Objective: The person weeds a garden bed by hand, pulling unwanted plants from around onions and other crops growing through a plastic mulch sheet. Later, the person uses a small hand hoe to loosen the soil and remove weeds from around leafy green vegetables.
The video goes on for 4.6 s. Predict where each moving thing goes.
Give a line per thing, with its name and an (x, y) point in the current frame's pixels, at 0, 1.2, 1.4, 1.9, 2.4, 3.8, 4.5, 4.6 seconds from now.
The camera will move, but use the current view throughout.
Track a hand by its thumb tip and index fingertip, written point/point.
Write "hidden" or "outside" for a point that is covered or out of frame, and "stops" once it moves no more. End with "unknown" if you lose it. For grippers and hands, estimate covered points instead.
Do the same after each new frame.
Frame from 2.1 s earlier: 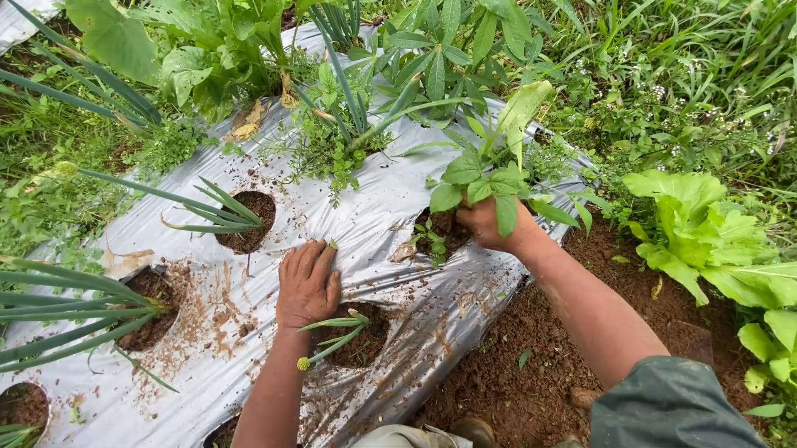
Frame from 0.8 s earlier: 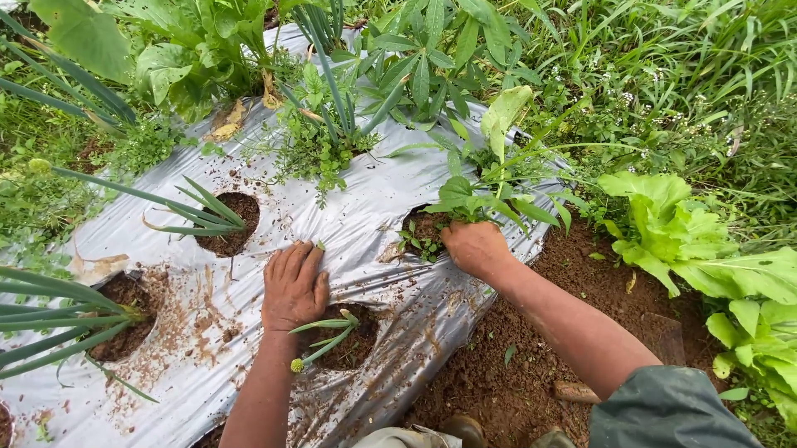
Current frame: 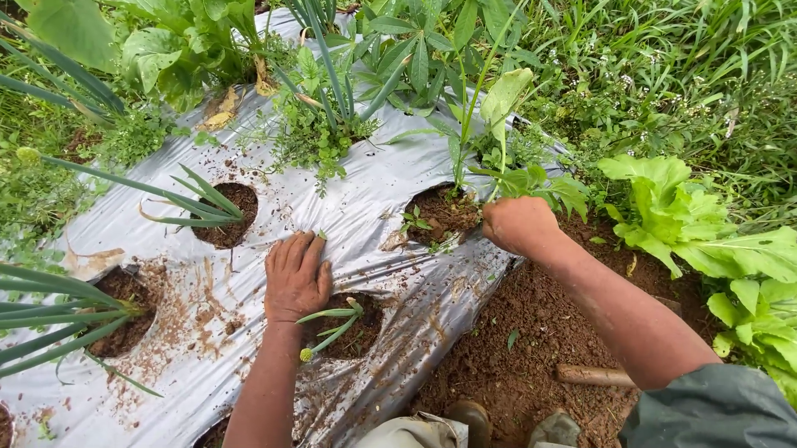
broad-leaved weed bunch: (511, 178) (492, 169) (482, 191) (513, 171) (526, 192) (500, 174) (507, 170) (500, 173)
right hand: (479, 222)/(498, 225) (463, 216)/(464, 216) (448, 244)/(447, 245) (479, 214)/(482, 199) (455, 216)/(477, 212) (459, 211)/(463, 213) stops

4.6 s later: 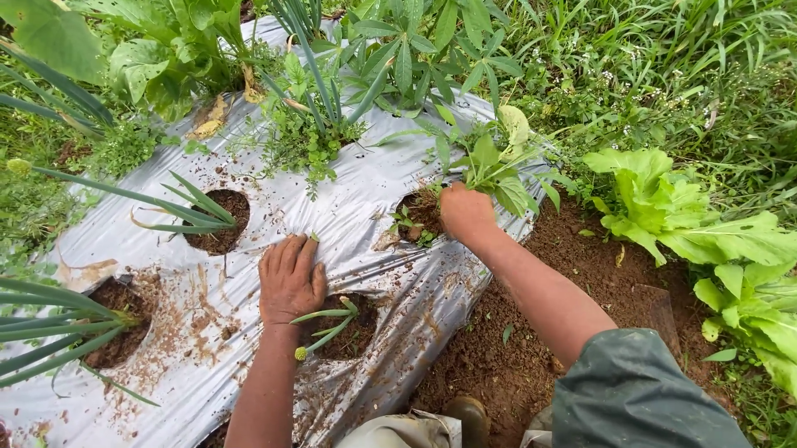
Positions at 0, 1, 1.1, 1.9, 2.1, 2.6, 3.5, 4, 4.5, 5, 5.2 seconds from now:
broad-leaved weed bunch: (488, 171) (484, 176) (484, 180) (481, 192) (481, 187) (477, 181) (482, 173) (484, 168) (480, 168) stops
right hand: (448, 211)/(453, 205) (448, 216)/(452, 217) (450, 217)/(452, 218) (456, 227)/(457, 231) (450, 224)/(463, 224) (438, 221)/(459, 219) (437, 218)/(451, 216) (449, 202)/(469, 205) (447, 209)/(466, 198) (459, 212)/(467, 204) (456, 208)/(466, 190)

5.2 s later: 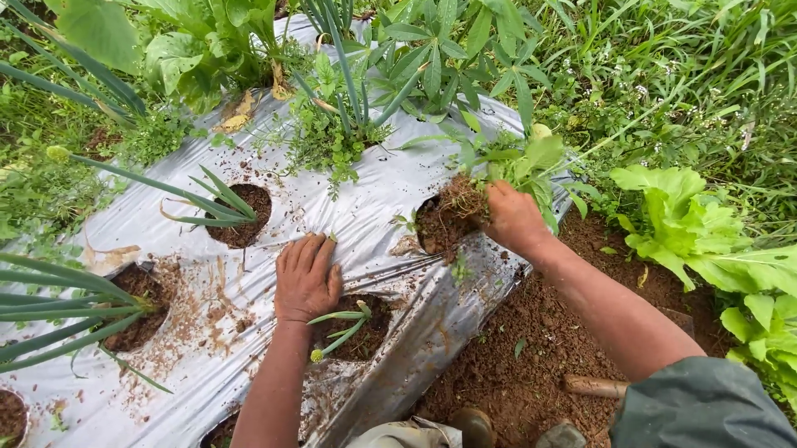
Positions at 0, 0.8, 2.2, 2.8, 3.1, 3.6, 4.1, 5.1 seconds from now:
broad-leaved weed bunch: (501, 174) (505, 177) (505, 192) (504, 195) (519, 181) (509, 165) (500, 186) (516, 177)
left hand: (337, 265)/(332, 241) (336, 263)/(332, 241) (487, 246)/(466, 218) (482, 249)/(456, 234) (469, 249)/(447, 238) (465, 279)/(458, 252) (475, 241)/(452, 216) (475, 222)/(464, 214)
right hand: (474, 219)/(486, 201) (481, 220)/(490, 211) (473, 225)/(484, 227) (480, 229)/(495, 235) (518, 211)/(530, 210) (510, 198)/(508, 205) (492, 220)/(505, 218) (531, 187)/(531, 184)

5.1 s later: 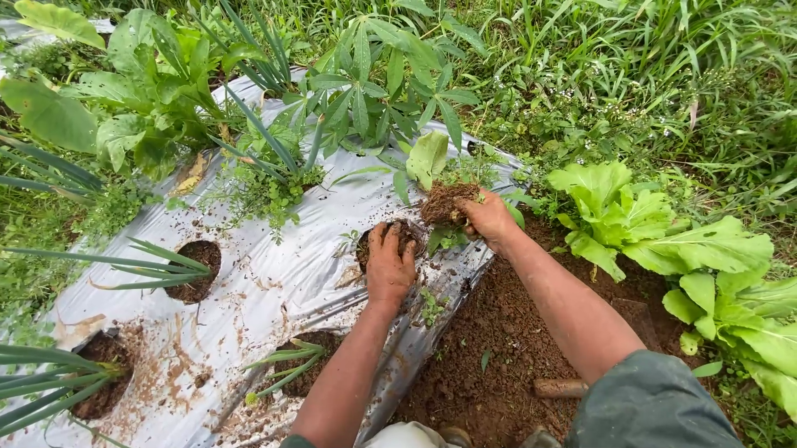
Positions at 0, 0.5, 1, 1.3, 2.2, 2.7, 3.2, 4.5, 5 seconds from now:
broad-leaved weed bunch: (446, 197) (431, 203) (454, 191) (464, 185) (460, 196) (459, 201) (461, 205) (459, 206) (465, 217)
left hand: (410, 245)/(400, 238) (420, 243)/(413, 234) (425, 257)/(408, 235) (413, 268)/(407, 270) (416, 258)/(412, 252) (368, 272)/(353, 275) (387, 257)/(359, 247) (372, 264)/(363, 257) (365, 266)/(363, 263)
right hand: (460, 204)/(462, 201) (435, 226)/(451, 209) (468, 194)/(475, 194) (477, 186)/(504, 179) (462, 209)/(489, 192) (464, 210)/(481, 193) (466, 213)/(493, 195) (459, 219)/(478, 197) (480, 237)/(483, 206)

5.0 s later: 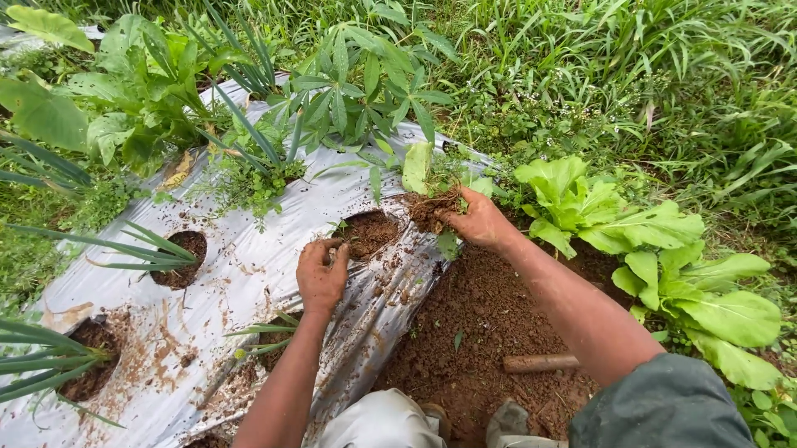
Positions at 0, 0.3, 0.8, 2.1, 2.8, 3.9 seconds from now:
broad-leaved weed bunch: (433, 203) (424, 276) (502, 310) outside hidden hidden
left hand: (342, 248)/(341, 246) (428, 245)/(440, 258) (496, 326)/(500, 292) (528, 278)/(513, 272) (342, 386)/(348, 354) (296, 210)/(297, 191)
right hand: (446, 219)/(449, 194) (444, 309)/(406, 280) (529, 314)/(515, 255) outside (585, 439)/(590, 433) (471, 195)/(462, 181)

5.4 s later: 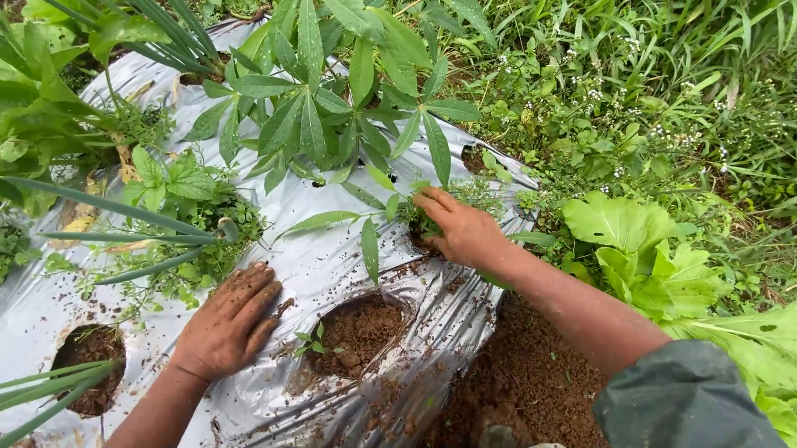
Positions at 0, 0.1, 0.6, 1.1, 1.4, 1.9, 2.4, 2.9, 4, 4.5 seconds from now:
fine-leaved weed clump with grass blades: (442, 202) (444, 203) (431, 205) (421, 218) (422, 222) (432, 227) (459, 221) (456, 232) (468, 224) (536, 118)
right hand: (427, 241)/(412, 197) (443, 231)/(392, 209) (430, 221)/(436, 214) (428, 241)/(437, 235) (428, 245)/(434, 240) (434, 254)/(454, 255) (454, 206)/(456, 213) (450, 228)/(460, 237) (458, 215)/(459, 214) (512, 152)/(523, 158)

